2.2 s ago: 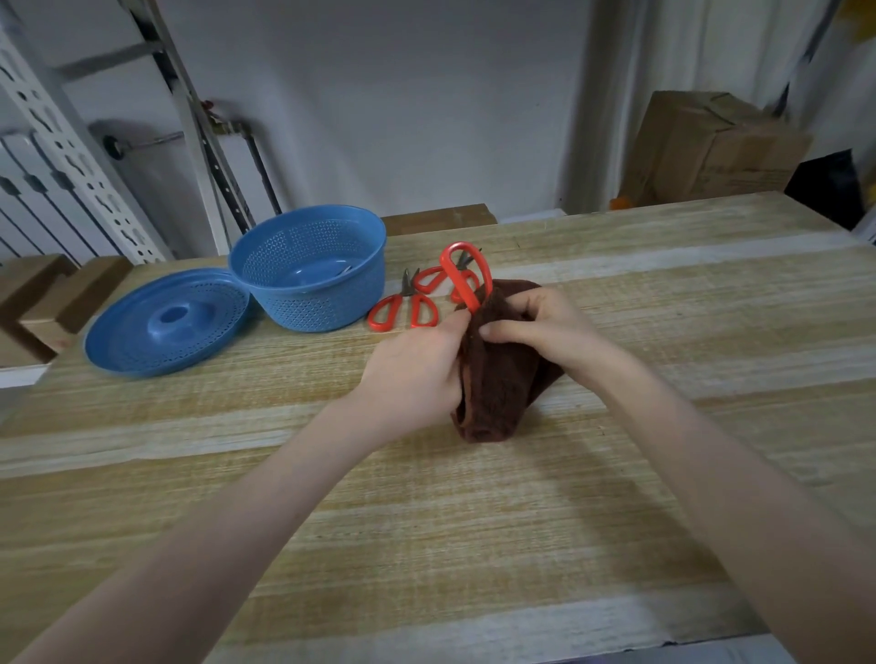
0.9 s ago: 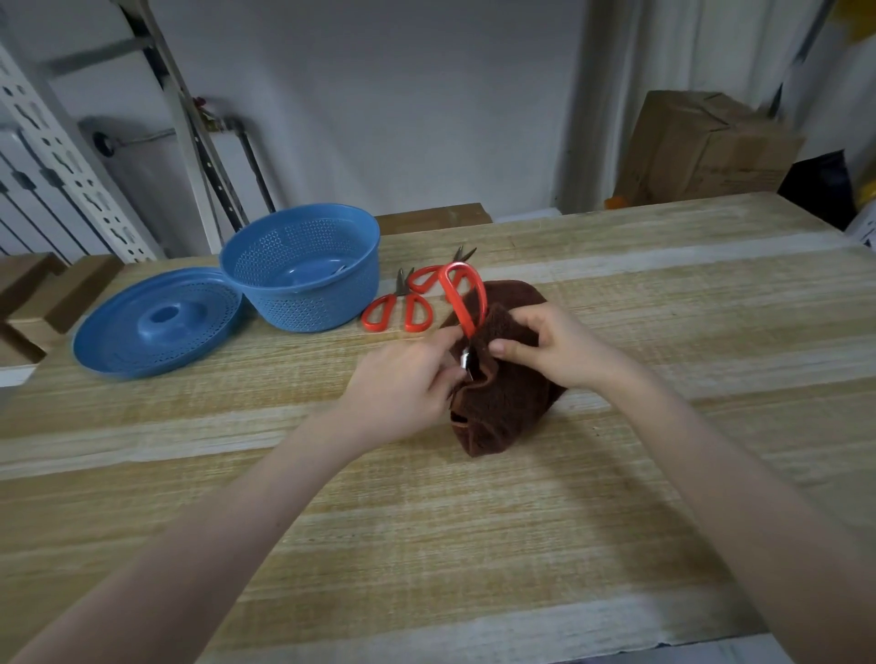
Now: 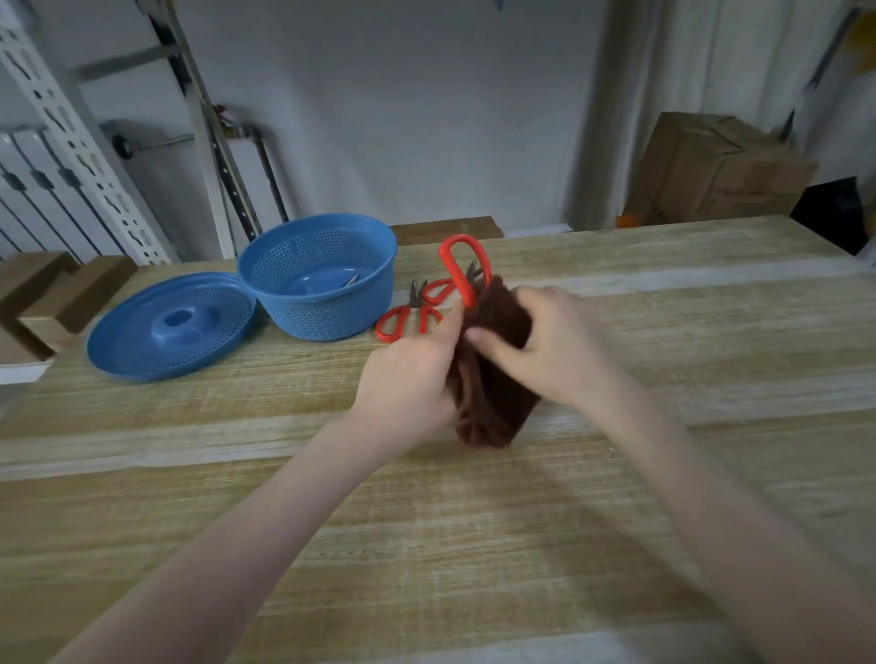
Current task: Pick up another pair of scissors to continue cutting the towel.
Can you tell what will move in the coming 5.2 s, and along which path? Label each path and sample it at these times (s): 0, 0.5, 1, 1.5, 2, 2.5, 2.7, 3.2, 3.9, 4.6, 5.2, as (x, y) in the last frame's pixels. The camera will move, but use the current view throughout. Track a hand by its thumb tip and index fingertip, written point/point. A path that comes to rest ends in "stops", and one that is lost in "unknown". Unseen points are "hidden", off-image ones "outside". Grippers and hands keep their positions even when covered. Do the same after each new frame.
red-handled scissors: (468, 300) (473, 312) (475, 305) (455, 309) (473, 308) (489, 315) (496, 317) (499, 324) (498, 346) (463, 330) (439, 324)
brown towel: (493, 375) (507, 379) (508, 378) (531, 347) (509, 390) (520, 400) (519, 401) (527, 409) (524, 415) (507, 414) (542, 366)
left hand: (449, 368)/(466, 288) (456, 355)/(474, 331) (461, 358)/(478, 344) (456, 342)/(458, 318) (459, 347)/(483, 318) (471, 358)/(485, 350) (473, 357)/(499, 346) (482, 363)/(501, 346) (484, 377)/(501, 348) (458, 363)/(466, 335) (434, 346)/(458, 303)
right hand: (470, 323)/(499, 330) (477, 329)/(479, 337) (480, 324)/(491, 334) (531, 277)/(532, 299) (481, 324)/(490, 339) (489, 336)/(494, 351) (500, 331)/(512, 354) (501, 352)/(505, 347) (506, 354)/(507, 359) (476, 356)/(501, 342) (556, 288)/(549, 291)

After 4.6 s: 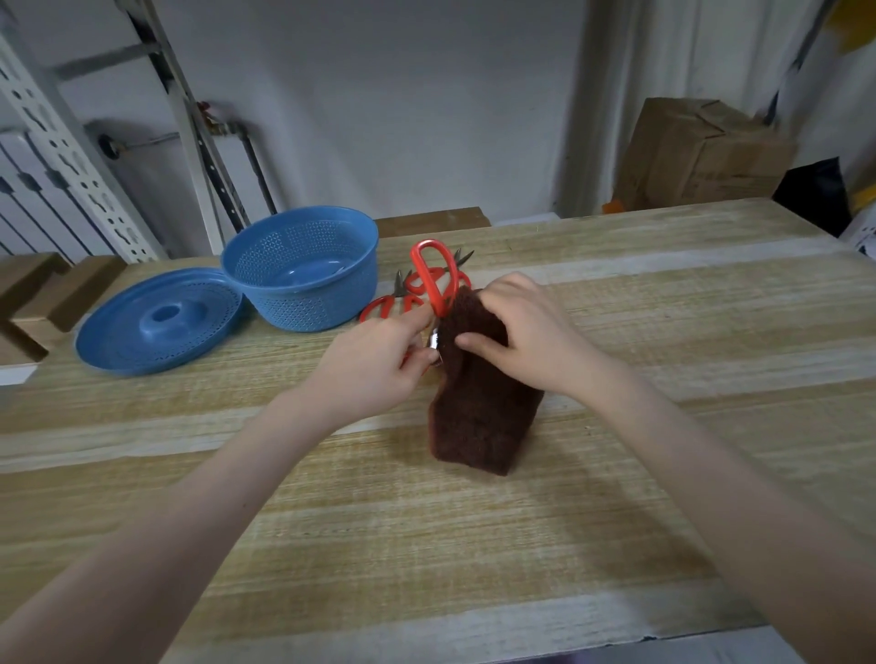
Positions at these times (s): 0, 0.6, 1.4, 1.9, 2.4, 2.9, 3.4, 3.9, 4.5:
red-handled scissors: (439, 314) (414, 308) (447, 299) (474, 290) (479, 297) (479, 297) (477, 299) (466, 307) (453, 313)
brown towel: (483, 394) (517, 347) (489, 397) (498, 394) (503, 398) (504, 398) (503, 400) (502, 406) (501, 370)
left hand: (435, 346)/(443, 319) (410, 329)/(433, 288) (440, 338)/(450, 298) (468, 333)/(473, 286) (475, 336)/(481, 287) (475, 334)/(478, 291) (474, 336)/(473, 301) (464, 342)/(461, 316) (450, 338)/(459, 298)
right hand: (452, 339)/(476, 324) (529, 271)/(522, 274) (453, 327)/(438, 324) (466, 308)/(473, 326) (482, 315)/(481, 325) (479, 311)/(479, 326) (476, 317)/(479, 330) (464, 326)/(482, 335) (508, 272)/(493, 307)

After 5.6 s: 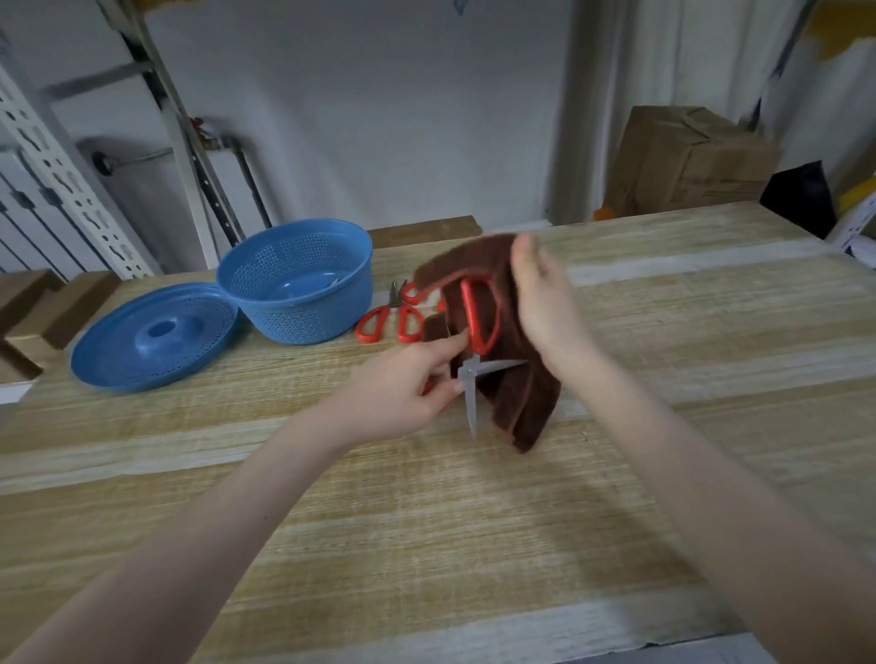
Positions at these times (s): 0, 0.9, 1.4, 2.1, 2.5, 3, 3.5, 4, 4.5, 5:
red-handled scissors: (474, 357) (453, 352) (445, 344) (443, 345) (450, 320) (457, 324) (463, 348) (471, 349) (460, 358) (463, 353)
brown towel: (515, 345) (503, 395) (496, 396) (498, 365) (485, 404) (500, 398) (509, 405) (516, 407) (529, 396) (518, 409)
left hand: (461, 377)/(477, 347) (447, 365)/(456, 339) (451, 370)/(447, 334) (446, 371)/(446, 338) (450, 367)/(450, 306) (460, 378)/(458, 324) (466, 391)/(473, 314) (460, 378)/(479, 336) (453, 378)/(474, 340) (456, 375)/(481, 330)
right hand: (513, 230)/(479, 245) (499, 293)/(508, 337) (468, 337)/(477, 329) (514, 294)/(493, 308) (435, 345)/(451, 332) (448, 350)/(462, 347) (465, 366)/(470, 357) (465, 370)/(471, 358) (496, 351)/(493, 338) (472, 360)/(469, 345)

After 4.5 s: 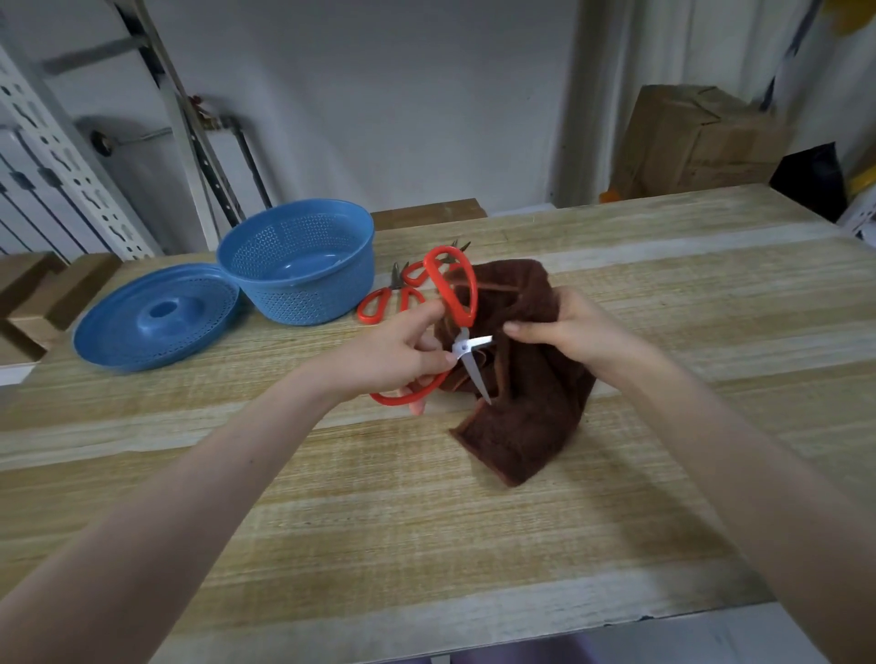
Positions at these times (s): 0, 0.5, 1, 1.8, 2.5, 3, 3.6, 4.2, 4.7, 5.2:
red-handled scissors: (461, 338) (464, 332) (436, 332) (450, 337) (461, 343) (459, 347) (467, 346) (466, 337) (439, 354) (425, 314)
brown towel: (530, 376) (519, 389) (511, 375) (505, 390) (512, 398) (509, 406) (514, 404) (511, 403) (510, 399) (473, 396)
left hand: (454, 358)/(475, 320) (457, 354)/(482, 310) (432, 356)/(458, 313) (449, 359)/(468, 313) (459, 368)/(477, 325) (455, 377)/(476, 335) (464, 377)/(483, 342) (458, 378)/(479, 341) (433, 382)/(454, 327) (429, 336)/(436, 277)
right hand: (497, 331)/(495, 318) (473, 340)/(471, 324) (483, 309)/(477, 312) (455, 321)/(447, 319) (460, 351)/(456, 334) (458, 363)/(453, 347) (470, 363)/(458, 346) (460, 358)/(459, 345) (468, 342)/(470, 335) (464, 313)/(442, 341)

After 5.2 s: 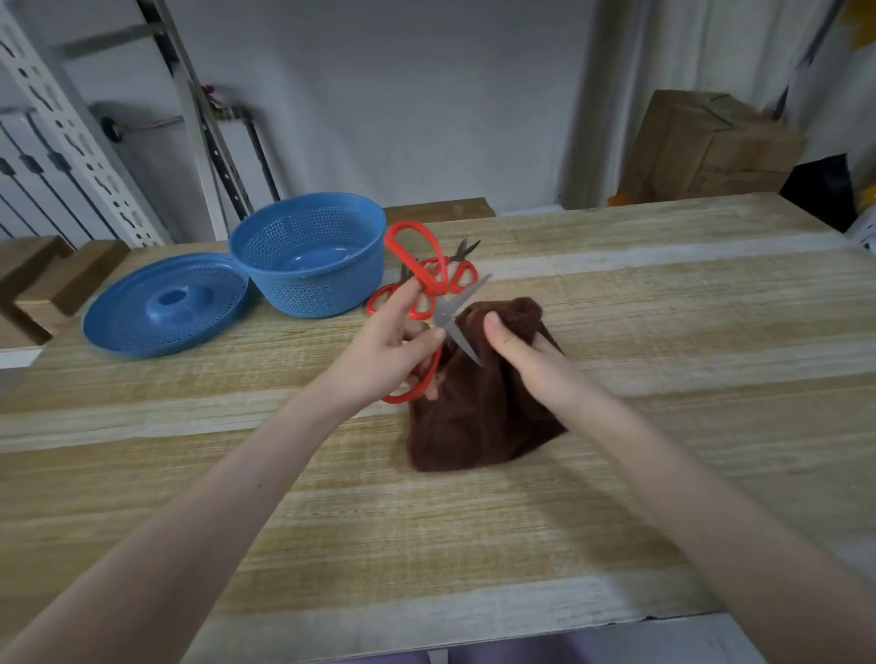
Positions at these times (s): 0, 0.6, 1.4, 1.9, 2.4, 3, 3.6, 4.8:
red-handled scissors: (439, 309) (458, 337) (465, 339) (446, 329) (432, 310) (427, 324) (439, 321) (463, 345)
brown towel: (486, 393) (494, 412) (514, 408) (568, 361) (485, 344) (497, 380) (488, 373) (490, 372)
left hand: (443, 332)/(452, 273) (451, 372)/(467, 310) (456, 376)/(433, 309) (459, 360)/(423, 314) (425, 289)/(487, 361) (432, 302)/(493, 366) (455, 316)/(461, 355) (460, 311)/(457, 344)
right hand: (481, 309)/(456, 337) (457, 348)/(454, 340) (471, 346)/(468, 333) (589, 280)/(579, 293) (472, 280)/(472, 286) (457, 322)/(472, 326) (462, 312)/(470, 328) (485, 290)/(471, 308)

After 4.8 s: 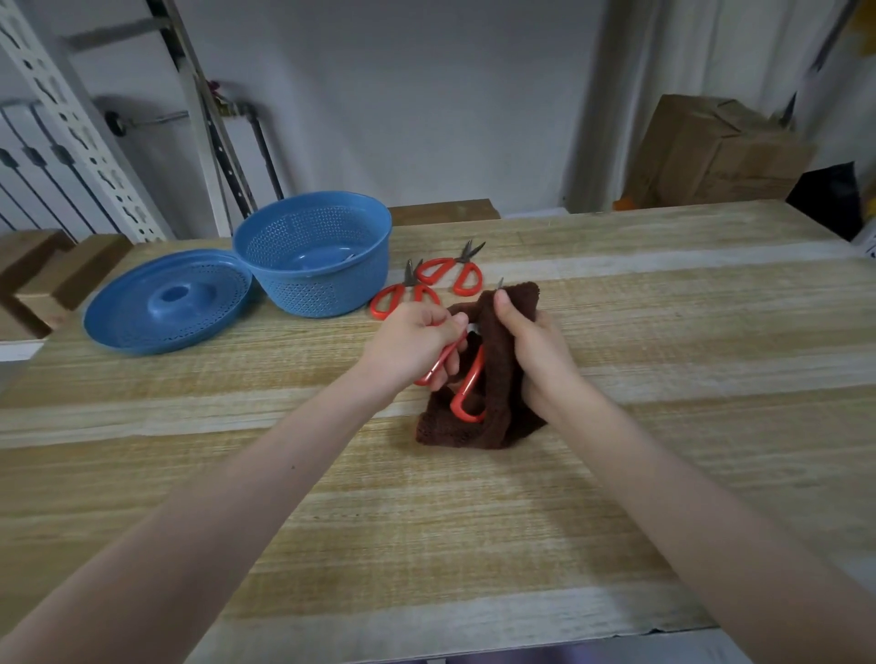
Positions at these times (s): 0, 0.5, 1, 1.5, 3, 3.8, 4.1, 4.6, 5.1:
red-handled scissors: (468, 349) (457, 346) (464, 355) (446, 359) (470, 344) (476, 354) (488, 344) (492, 346) (495, 337)
brown towel: (494, 376) (494, 373) (496, 377) (498, 380) (495, 383) (513, 387) (523, 389) stops
left hand: (465, 314)/(461, 348) (474, 379)/(454, 357) (480, 340)/(456, 359) (473, 271)/(464, 337) (477, 393)/(450, 313) (471, 407)/(462, 292) (471, 410)/(460, 303) (485, 412)/(465, 318) (478, 302)/(491, 328)
right hand: (491, 293)/(476, 311) (486, 300)/(478, 303) (483, 304)/(475, 310) (461, 322)/(469, 318) (487, 312)/(490, 312) (472, 324)/(473, 330) (494, 356)/(487, 343) (497, 336)/(494, 342) (505, 323)/(507, 338)

